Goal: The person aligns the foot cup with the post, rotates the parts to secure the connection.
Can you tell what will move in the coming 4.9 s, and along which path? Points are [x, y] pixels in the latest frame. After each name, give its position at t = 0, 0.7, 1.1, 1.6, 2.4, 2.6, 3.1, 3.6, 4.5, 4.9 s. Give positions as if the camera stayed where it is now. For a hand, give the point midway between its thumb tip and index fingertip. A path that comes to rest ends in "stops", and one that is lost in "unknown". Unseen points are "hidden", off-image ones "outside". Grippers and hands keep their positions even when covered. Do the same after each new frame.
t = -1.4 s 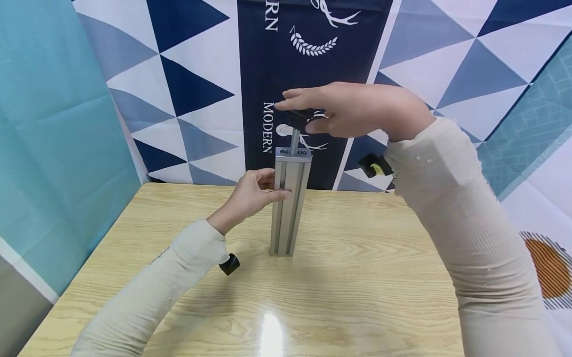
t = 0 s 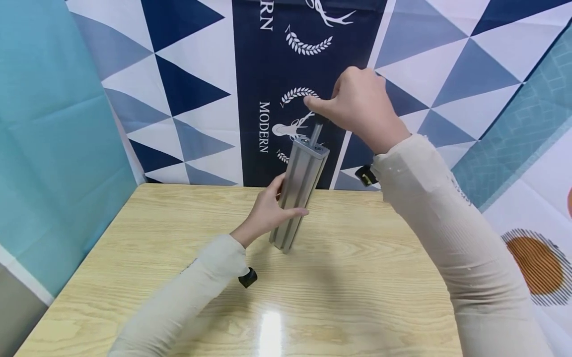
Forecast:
silver aluminum profile post: [298, 195] [317, 197] [296, 216] [266, 234] [257, 235] stops
black foot cup with threaded stem: [320, 121] [374, 137] [368, 172] [342, 209] [333, 210] stops
left hand: [309, 190] [333, 193] [318, 212] [287, 232] [279, 232] [284, 232] stops
right hand: [333, 109] [392, 131] [385, 166] [362, 204] [346, 210] [346, 210] [349, 211] [350, 211] [348, 212] [346, 214]

